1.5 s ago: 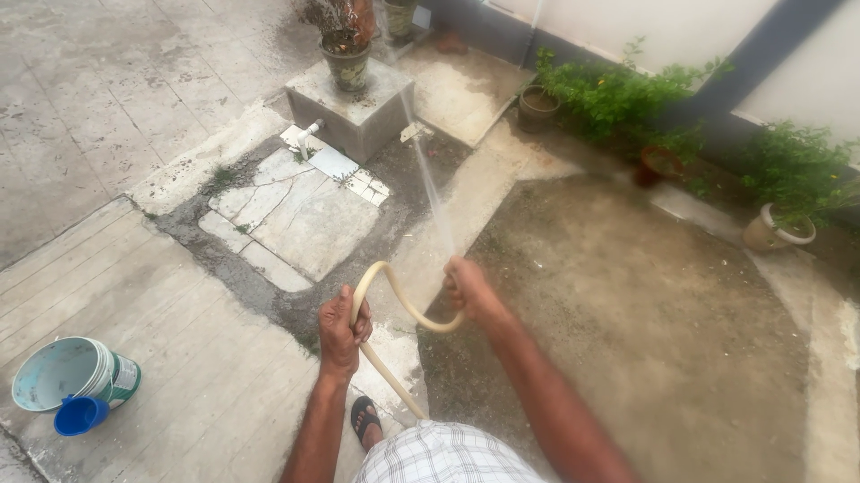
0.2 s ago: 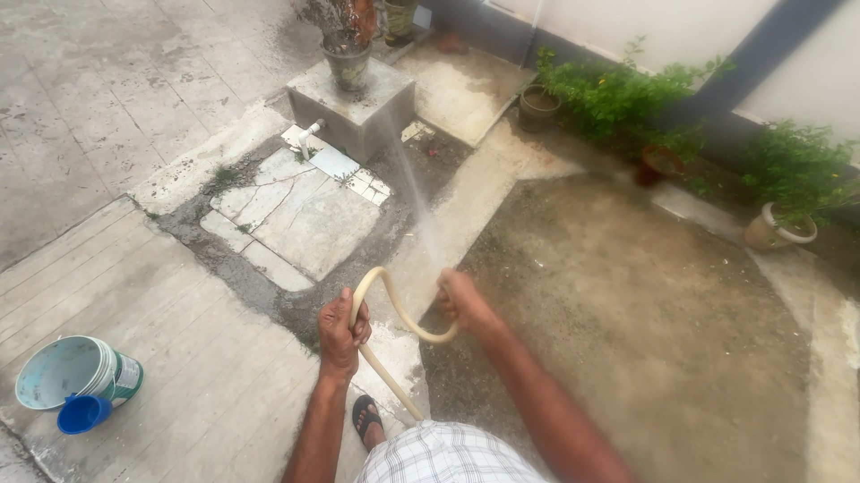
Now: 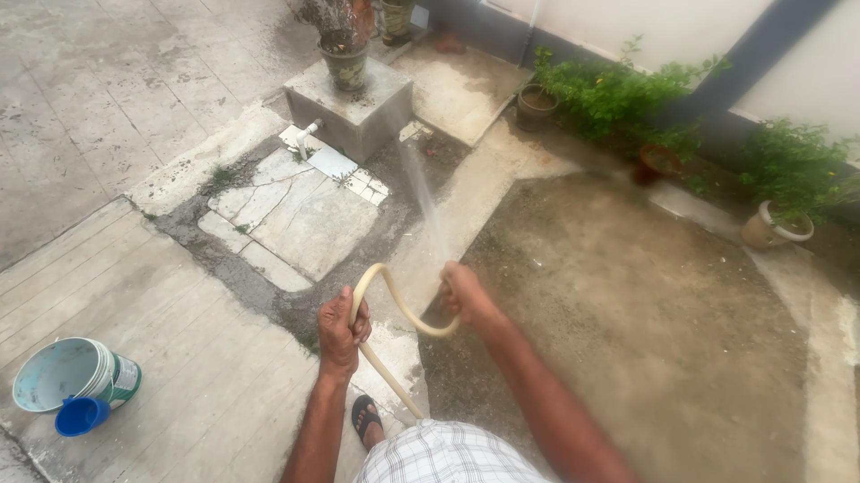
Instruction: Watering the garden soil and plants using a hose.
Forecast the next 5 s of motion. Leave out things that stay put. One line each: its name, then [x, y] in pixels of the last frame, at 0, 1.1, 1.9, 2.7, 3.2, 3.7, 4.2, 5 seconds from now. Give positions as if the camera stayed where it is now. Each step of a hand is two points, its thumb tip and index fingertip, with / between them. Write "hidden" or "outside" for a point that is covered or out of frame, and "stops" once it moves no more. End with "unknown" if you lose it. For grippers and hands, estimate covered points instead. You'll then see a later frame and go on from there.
right hand: [443, 277]/[446, 279] [432, 293]/[433, 295] [446, 276]/[446, 280] [449, 264]/[453, 268] [444, 275]/[444, 277] [440, 282]/[439, 286] [456, 268]/[454, 273] [446, 276]/[447, 279]

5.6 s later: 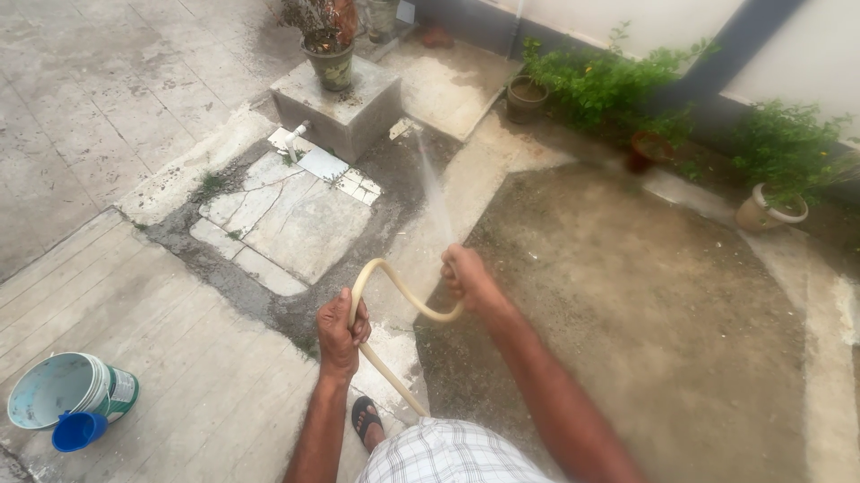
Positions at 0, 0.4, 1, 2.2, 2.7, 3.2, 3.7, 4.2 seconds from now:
beige garden hose: [404, 291] [399, 297] [395, 302] [388, 309] [397, 308] [398, 302] [396, 301] [393, 296]
right hand: [446, 258]/[448, 263] [437, 269]/[437, 270] [433, 276]/[434, 277] [422, 288]/[423, 287] [435, 286]/[435, 290] [436, 280]/[435, 283] [435, 277]/[432, 279] [436, 266]/[436, 271]

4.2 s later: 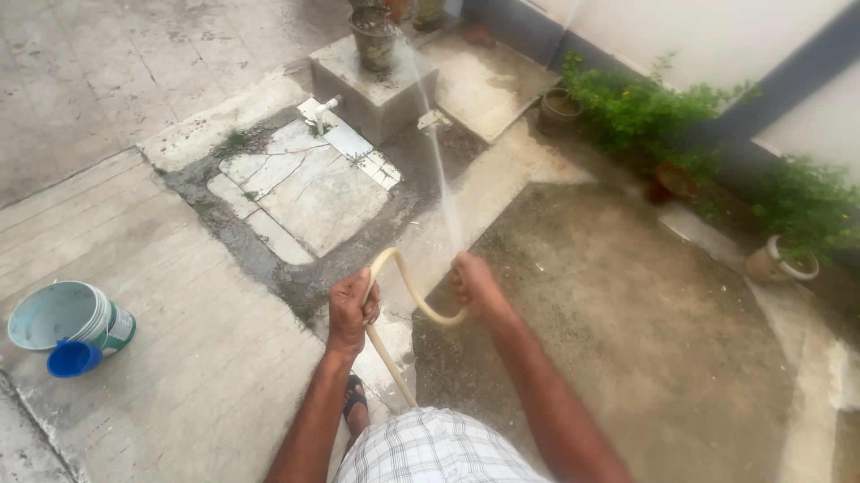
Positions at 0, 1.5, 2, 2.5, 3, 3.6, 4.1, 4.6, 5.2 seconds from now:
right hand: [455, 264]/[454, 270] [460, 257]/[460, 257] [461, 255]/[461, 255] [461, 253]/[460, 255] [462, 253]/[460, 253] [462, 248]/[462, 249] [461, 244]/[464, 247] stops

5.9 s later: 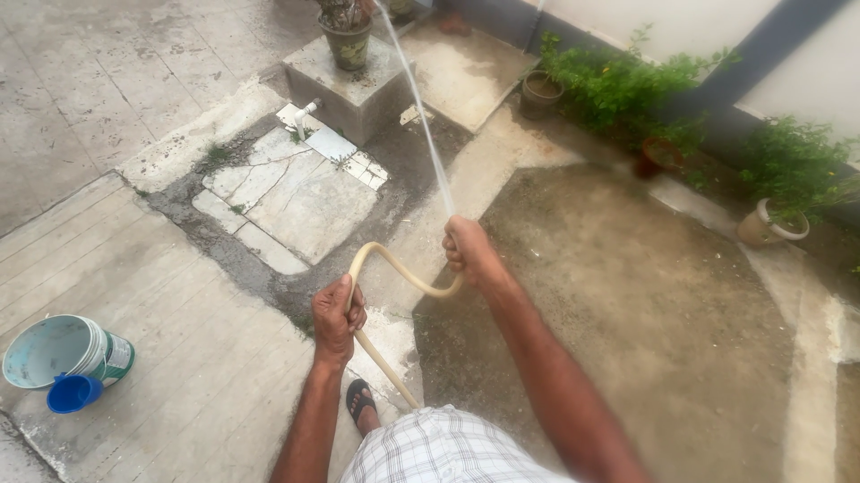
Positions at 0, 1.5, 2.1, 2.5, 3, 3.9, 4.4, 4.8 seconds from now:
beige garden hose: [404, 272] [405, 273] [406, 273] [405, 271] [412, 287] [412, 302] stops
left hand: [344, 278]/[356, 307] [344, 280]/[356, 307] [345, 278]/[357, 307] [346, 280]/[358, 307] [343, 287]/[357, 311] [349, 287]/[362, 315] [356, 288]/[365, 316] [359, 288]/[367, 317]
right hand: [449, 233]/[448, 232] [450, 232]/[449, 233] [451, 232]/[450, 233] [451, 232]/[450, 232] [492, 237]/[481, 246] [480, 258]/[480, 266] [489, 266]/[490, 272] [481, 276]/[483, 282]

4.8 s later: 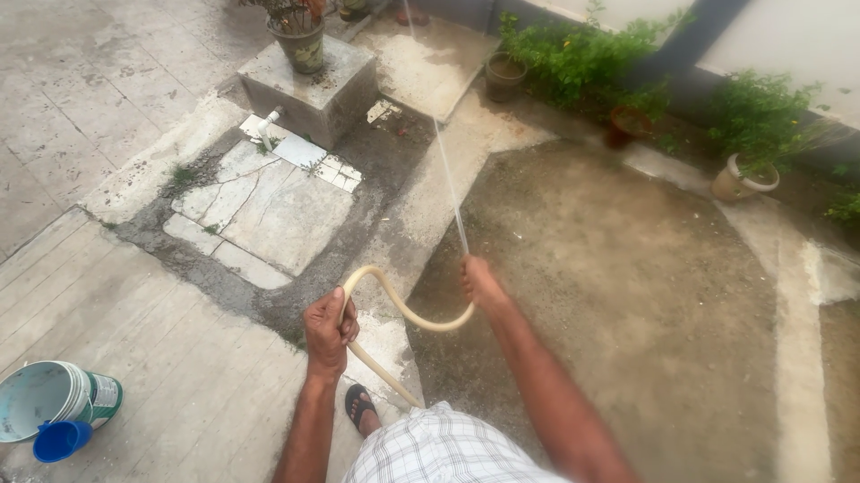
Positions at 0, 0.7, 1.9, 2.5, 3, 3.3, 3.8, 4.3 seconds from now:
right hand: [463, 263]/[466, 269] [460, 257]/[464, 263] [466, 255]/[469, 262] [465, 254]/[465, 262] [465, 248]/[467, 257] stops

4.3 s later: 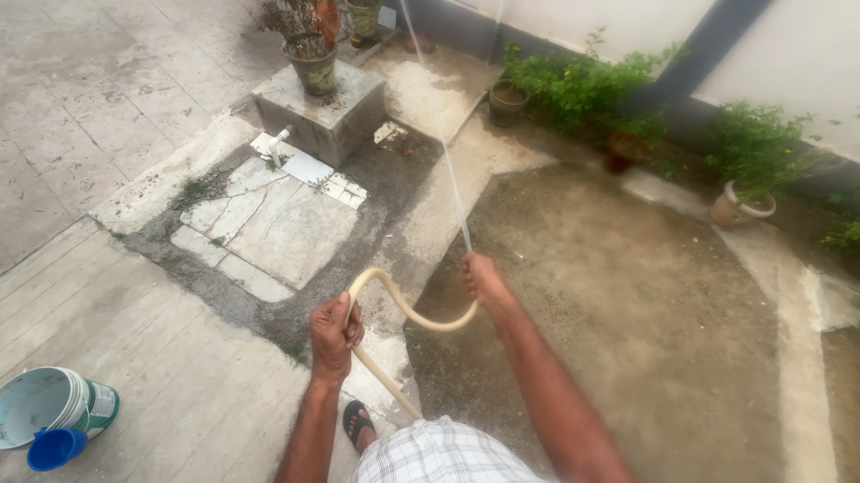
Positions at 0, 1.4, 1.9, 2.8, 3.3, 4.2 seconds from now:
right hand: [465, 260]/[470, 267] [465, 258]/[470, 267] [467, 259]/[470, 267] [466, 265]/[467, 271] [469, 258]/[472, 265] [466, 277]/[466, 281]

